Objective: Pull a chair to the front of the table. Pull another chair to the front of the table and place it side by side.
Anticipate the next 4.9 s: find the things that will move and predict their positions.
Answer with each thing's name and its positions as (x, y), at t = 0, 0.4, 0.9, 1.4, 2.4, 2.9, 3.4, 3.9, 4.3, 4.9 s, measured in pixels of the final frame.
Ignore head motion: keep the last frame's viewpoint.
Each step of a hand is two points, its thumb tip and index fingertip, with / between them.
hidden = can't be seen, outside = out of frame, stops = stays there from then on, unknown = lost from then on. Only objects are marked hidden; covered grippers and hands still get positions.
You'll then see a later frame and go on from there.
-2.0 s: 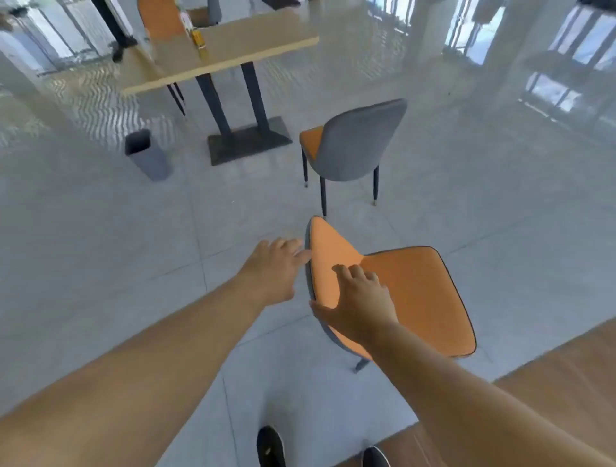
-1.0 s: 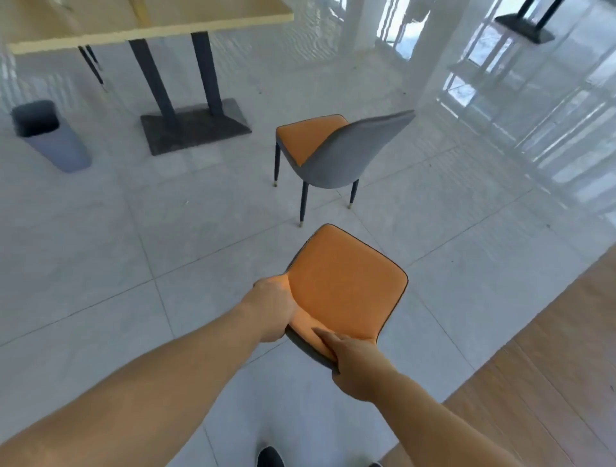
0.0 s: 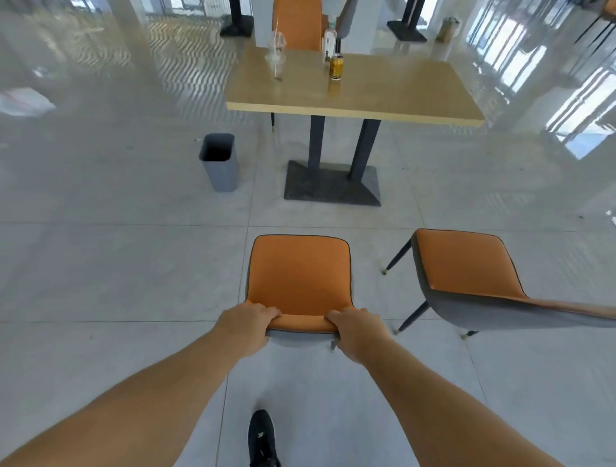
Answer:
orange and gray chair: (299, 287) (303, 225) (313, 173) (310, 166) (305, 174) (305, 174) (305, 174) (305, 174) (305, 174) (314, 159)
orange and gray chair: (476, 284) (476, 284) (476, 284) (476, 284) (464, 287) (452, 283) (408, 231) (387, 201) (391, 199) (387, 204)
left hand: (270, 331)/(281, 315) (277, 238)/(286, 231) (303, 170)/(307, 164) (295, 152)/(298, 146) (602, 307)/(589, 276) (545, 295)/(552, 286) (442, 202)/(453, 200) (421, 162)/(428, 159) (384, 163)/(382, 147) (332, 166)/(337, 158)
right hand: (338, 331)/(332, 327) (333, 243)/(329, 242) (345, 169)/(341, 170) (334, 154)/(331, 151) outside (581, 301)/(561, 293) (475, 213)/(462, 211) (448, 168)/(437, 169) (436, 167)/(432, 159) (400, 163)/(399, 166)

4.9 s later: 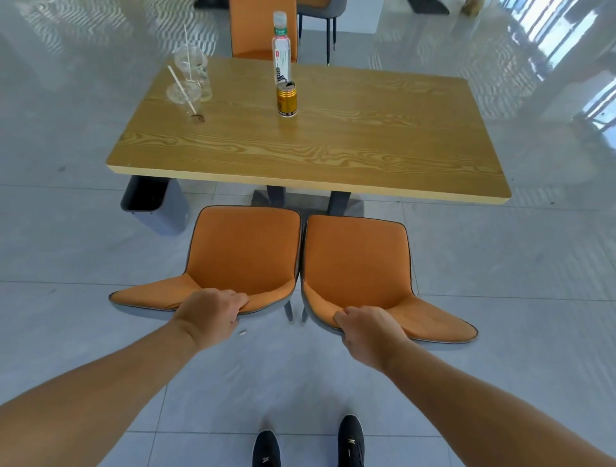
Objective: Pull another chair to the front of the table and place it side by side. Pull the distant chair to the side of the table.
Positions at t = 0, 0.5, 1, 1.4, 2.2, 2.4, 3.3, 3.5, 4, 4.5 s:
orange and gray chair: (231, 265) (239, 258) (218, 291) stops
orange and gray chair: (364, 279) (368, 269) (411, 266) stops
left hand: (227, 327)/(231, 317) (269, 307)/(253, 296) (498, 196)/(455, 148) outside outside outside outside outside outside outside
right hand: (344, 327)/(343, 329) (346, 318)/(352, 311) (500, 204)/(525, 162) outside outside outside outside outside outside outside

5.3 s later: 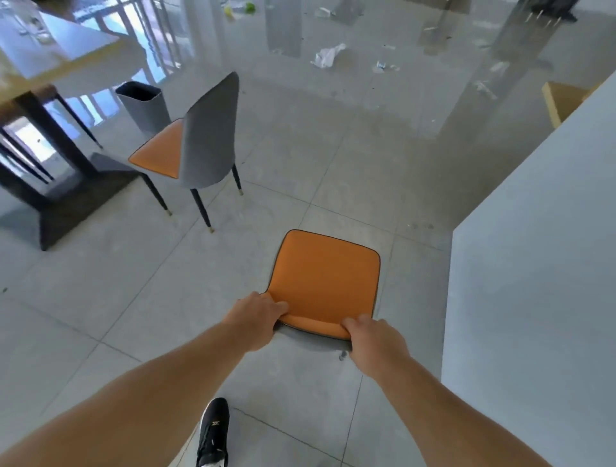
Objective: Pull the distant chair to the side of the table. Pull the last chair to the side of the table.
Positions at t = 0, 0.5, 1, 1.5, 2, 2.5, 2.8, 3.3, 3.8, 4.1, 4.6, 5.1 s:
orange and gray chair: (322, 289) (152, 291) (73, 254) (39, 203) (18, 189) (26, 197) (26, 197) (26, 197) (26, 197) (26, 197) (20, 176) (15, 151)
orange and gray chair: (193, 144) (193, 144) (193, 144) (193, 144) (193, 144) (193, 144) (193, 144) (192, 141) (140, 144) (122, 144) (124, 146) (133, 156)
left hand: (276, 321)/(280, 319) (75, 344)/(75, 335) outside/(6, 258) outside outside (97, 95)/(79, 87) (212, 81)/(199, 85) (199, 95)/(200, 92) (124, 94)/(130, 90) (100, 89)/(104, 85) (31, 122)/(26, 120) (37, 130)/(33, 123)
right hand: (351, 341)/(347, 330) (161, 296)/(147, 293) (70, 209)/(62, 219) (32, 140)/(28, 148) outside (109, 85)/(99, 75) (202, 76)/(196, 73) (221, 82)/(213, 88) (153, 77)/(146, 85) (129, 75)/(121, 78) (99, 90)/(91, 86) (96, 94)/(96, 95)

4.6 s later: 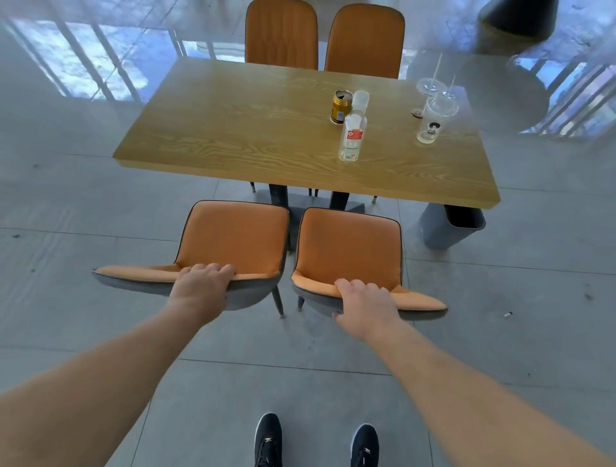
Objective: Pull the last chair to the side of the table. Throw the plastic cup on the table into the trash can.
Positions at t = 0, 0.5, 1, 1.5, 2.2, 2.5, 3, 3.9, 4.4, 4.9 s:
orange and gray chair: (221, 255) (224, 253) (357, 178) stops
orange and gray chair: (351, 265) (349, 271) (262, 402) stops
clear plastic cup with logo and straw: (436, 118) (436, 118) (436, 118) (436, 118) (436, 118) (436, 118) (436, 118) (436, 118) (453, 110) (511, 119)
clear plastic cup with straw: (426, 96) (426, 96) (426, 96) (426, 96) (426, 96) (426, 96) (426, 96) (426, 96) (443, 97) (501, 106)
left hand: (226, 288)/(230, 276) (218, 301)/(219, 298) (275, 256)/(258, 231) (558, 149)/(514, 87) outside outside/(596, 64) (587, 48)/(538, 42) (467, 90)/(434, 100) (481, 92)/(455, 100) (541, 102)/(517, 109)
right hand: (334, 311)/(337, 292) (325, 312)/(326, 308) (307, 268)/(323, 251) (589, 154)/outside outside outside (614, 36)/(597, 8) (464, 88)/(437, 62) (467, 98)/(437, 83) (528, 105)/(495, 93)

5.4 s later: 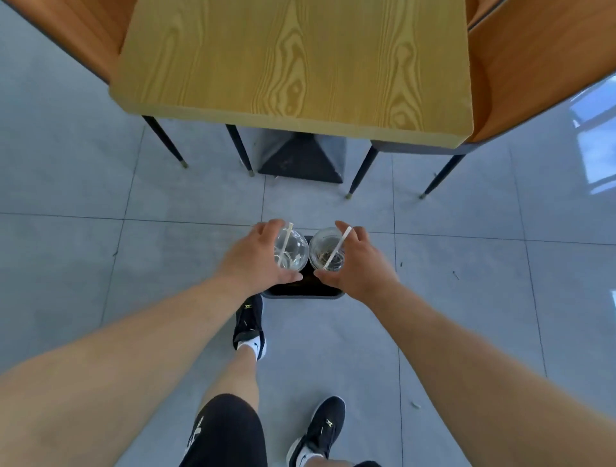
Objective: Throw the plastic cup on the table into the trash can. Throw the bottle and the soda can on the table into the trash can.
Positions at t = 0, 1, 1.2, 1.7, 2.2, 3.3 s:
clear plastic bottle with white cap: outside outside outside outside outside (279, 234)
gold soda can: outside outside outside outside outside (326, 244)
left hand: (301, 279)/(281, 224) outside outside outside outside (288, 253)/(271, 221)
right hand: (315, 273)/(339, 221) outside outside outside outside (322, 252)/(328, 208)

